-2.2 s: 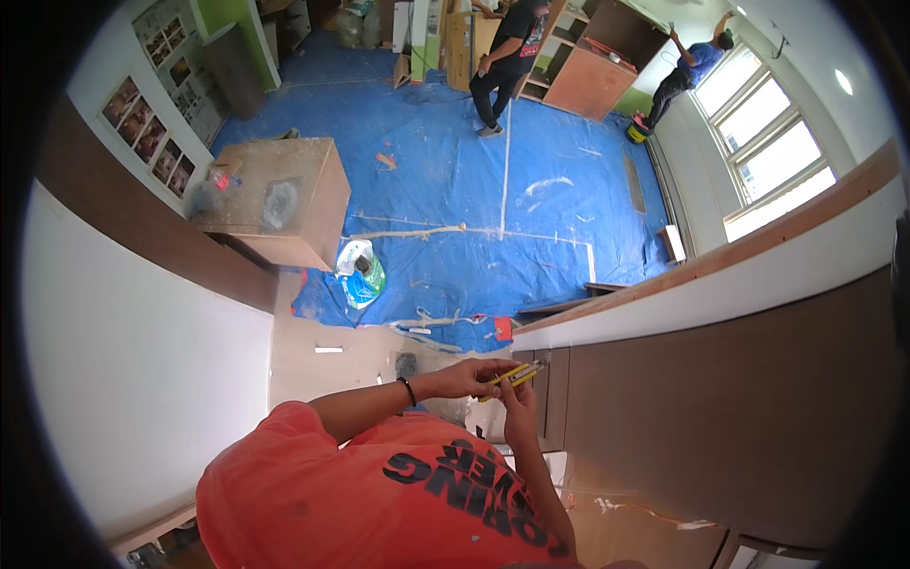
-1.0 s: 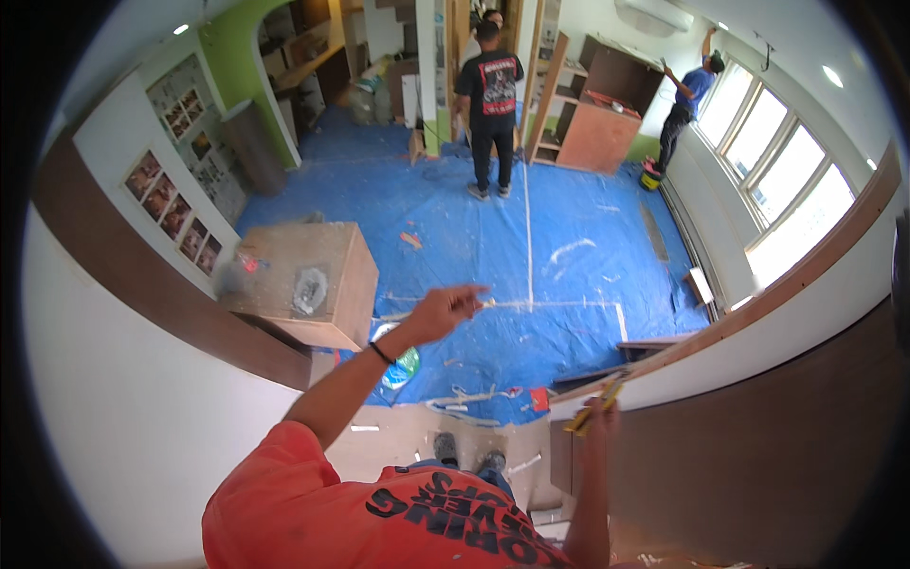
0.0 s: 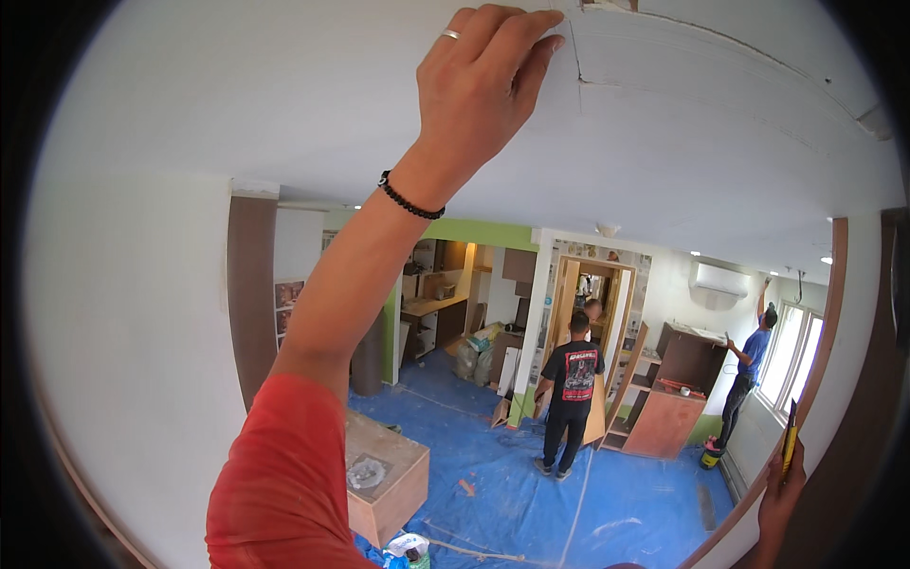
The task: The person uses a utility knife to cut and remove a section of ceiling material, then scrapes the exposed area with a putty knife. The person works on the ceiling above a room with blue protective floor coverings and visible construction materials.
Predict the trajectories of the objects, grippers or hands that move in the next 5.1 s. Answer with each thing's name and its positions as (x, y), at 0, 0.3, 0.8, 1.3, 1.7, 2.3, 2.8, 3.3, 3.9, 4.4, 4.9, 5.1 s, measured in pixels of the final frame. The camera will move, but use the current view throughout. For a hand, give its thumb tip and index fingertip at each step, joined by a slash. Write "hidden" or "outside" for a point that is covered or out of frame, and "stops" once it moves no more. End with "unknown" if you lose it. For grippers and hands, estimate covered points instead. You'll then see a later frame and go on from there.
yellow utility knife: (789, 441) (746, 302) (577, 177) (495, 132) (460, 356) outside outside outside hidden hidden hidden hidden
left hand: (545, 36)/(538, 23) (616, 187)/(620, 179) (610, 266)/(616, 239) (493, 210)/(504, 184) (472, 397)/(477, 360) outside outside outside unknown
right hand: (780, 455)/(788, 433) (752, 355)/(749, 319) (662, 245)/(626, 225) (582, 214)/(548, 193) (506, 418)/(510, 382) outside outside unknown

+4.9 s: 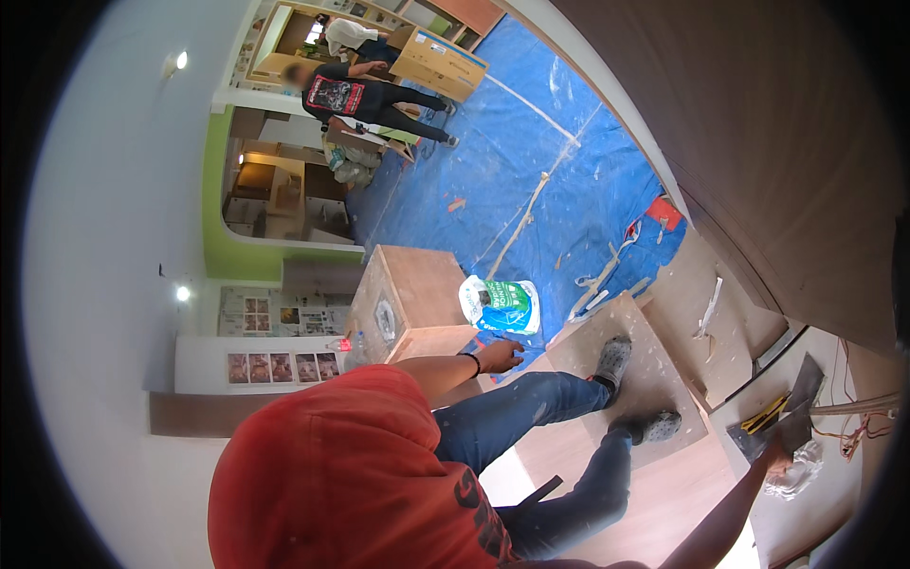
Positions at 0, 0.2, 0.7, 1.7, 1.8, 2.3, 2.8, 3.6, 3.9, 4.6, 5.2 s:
flat metal putty knife: (795, 428) (797, 463) (515, 482) hidden hidden hidden hidden hidden hidden hidden hidden
left hand: (521, 361)/(521, 352) (518, 364)/(519, 355) (511, 455)/(538, 403) unknown
right hand: (781, 427)/(788, 452) (792, 467)/(794, 474) (623, 471)/(621, 462) unknown

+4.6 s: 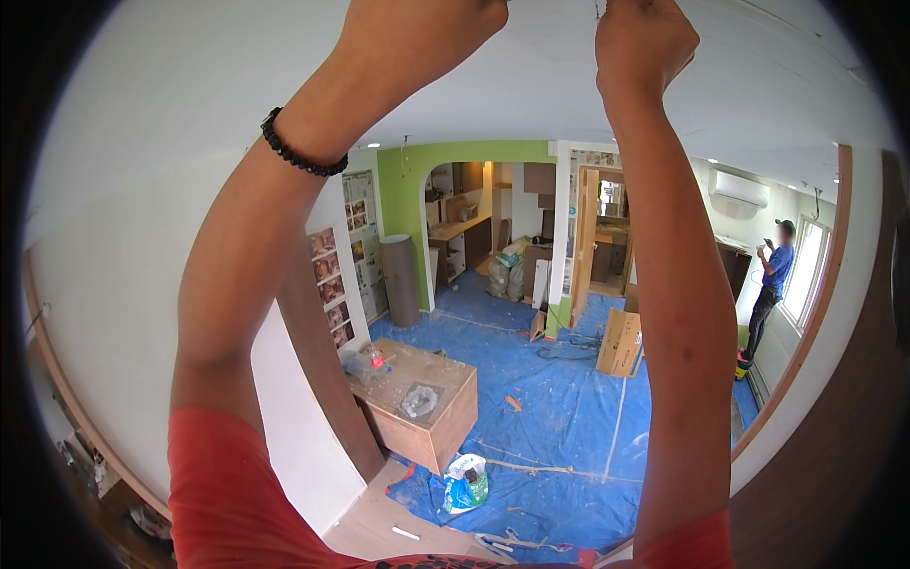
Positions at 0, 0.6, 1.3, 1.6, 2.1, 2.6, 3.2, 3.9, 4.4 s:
flat metal putty knife: hidden hidden hidden hidden hidden hidden outside outside (486, 1)
right hand: outside outside outside outside outside outside outside outside (597, 16)/(592, 8)

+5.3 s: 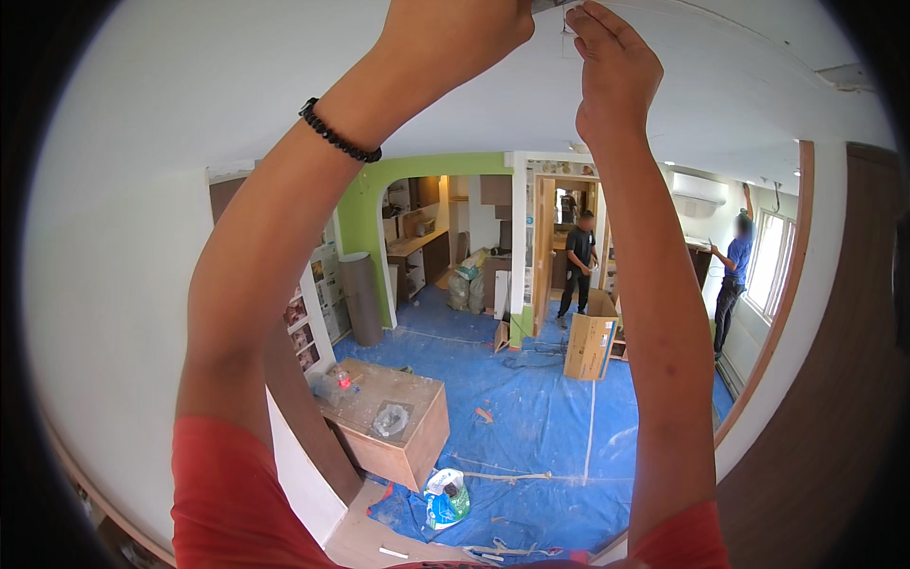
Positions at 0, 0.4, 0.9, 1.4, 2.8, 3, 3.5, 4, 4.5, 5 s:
flat metal putty knife: (549, 4) (560, 1) (541, 3) outside hidden hidden hidden hidden (589, 17) hidden
left hand: outside (537, 11)/(528, 8) (520, 14)/(508, 16) (504, 10)/(496, 12) outside outside outside outside (561, 9)/(551, 8) outside
right hand: (575, 15)/(579, 8) outside/(587, 5) outside/(594, 2) (593, 5)/(601, 8) (635, 51)/(657, 33) (657, 25)/(660, 24) (653, 26)/(658, 21) (655, 27)/(659, 22) (661, 37)/(659, 23) (658, 37)/(658, 17)

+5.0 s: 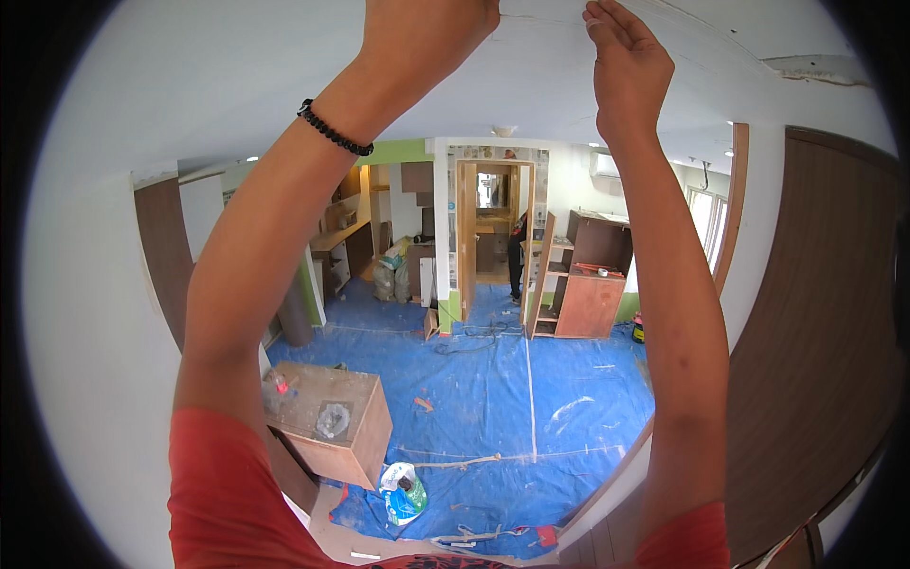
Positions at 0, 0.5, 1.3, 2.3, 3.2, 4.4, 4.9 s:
flat metal putty knife: hidden hidden hidden hidden (385, 134) (410, 344) (415, 350)
left hand: outside (602, 6)/(590, 4) outside outside (373, 144)/(367, 127) (409, 345)/(409, 330) (413, 350)/(411, 338)
right hand: (597, 21)/(599, 3) (629, 35)/(661, 37) outside/(539, 8) outside outside outside outside

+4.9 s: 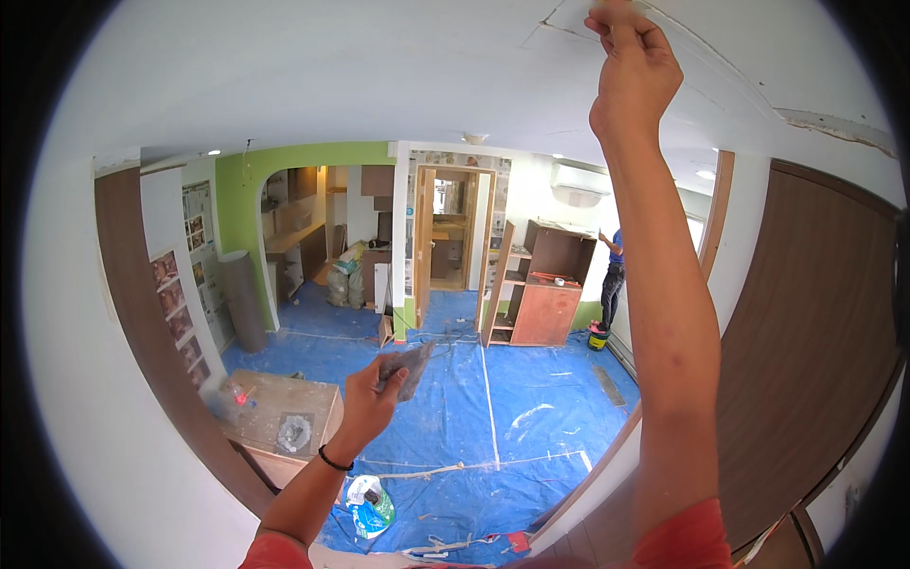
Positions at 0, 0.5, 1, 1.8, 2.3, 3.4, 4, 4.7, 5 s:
flat metal putty knife: (405, 371) (415, 377) (412, 386) (406, 399) (410, 406) (416, 429) (442, 293) (498, 21) hidden
left hand: (403, 371)/(400, 358) (412, 377)/(409, 366) (409, 386)/(407, 376) (403, 400)/(401, 392) (407, 406)/(405, 399) (415, 428)/(412, 419) (433, 300)/(429, 287) (483, 12)/(487, 3) outside
right hand: (617, 0)/(603, 11) (621, 6)/(607, 19) (625, 9)/(616, 15) (612, 17)/(591, 20) (614, 14)/(593, 13) (610, 10)/(598, 20) (607, 71)/(615, 53) (613, 20)/(610, 21) (620, 31)/(617, 35)

